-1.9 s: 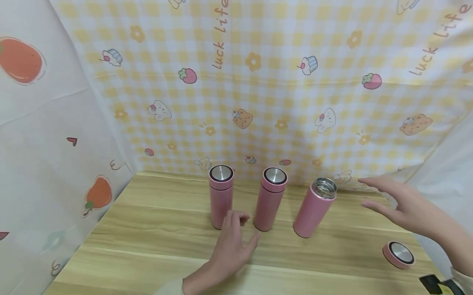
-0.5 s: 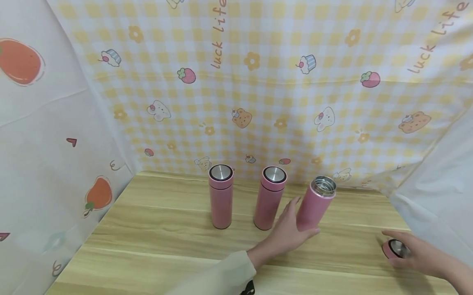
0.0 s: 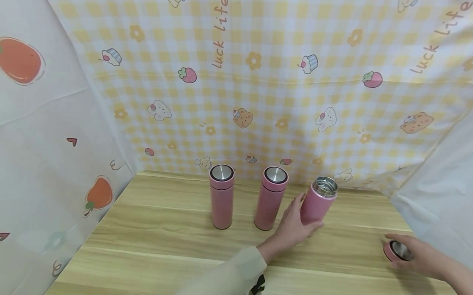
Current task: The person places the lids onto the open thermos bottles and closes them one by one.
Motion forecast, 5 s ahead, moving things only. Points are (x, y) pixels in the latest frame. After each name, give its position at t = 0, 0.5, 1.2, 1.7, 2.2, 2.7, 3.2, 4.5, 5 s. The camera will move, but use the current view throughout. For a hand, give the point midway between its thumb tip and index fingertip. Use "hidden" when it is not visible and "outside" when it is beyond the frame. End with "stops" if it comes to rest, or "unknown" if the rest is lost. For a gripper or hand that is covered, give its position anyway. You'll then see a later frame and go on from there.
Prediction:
pink thermos lid with steel top: (397, 252) (396, 252) (397, 252) (394, 246) (385, 228) (379, 207) (369, 194) (333, 177) (330, 179)
right hand: (390, 252) (389, 253) (390, 253) (388, 247) (378, 230) (370, 209) (360, 195) (323, 180) (320, 182)

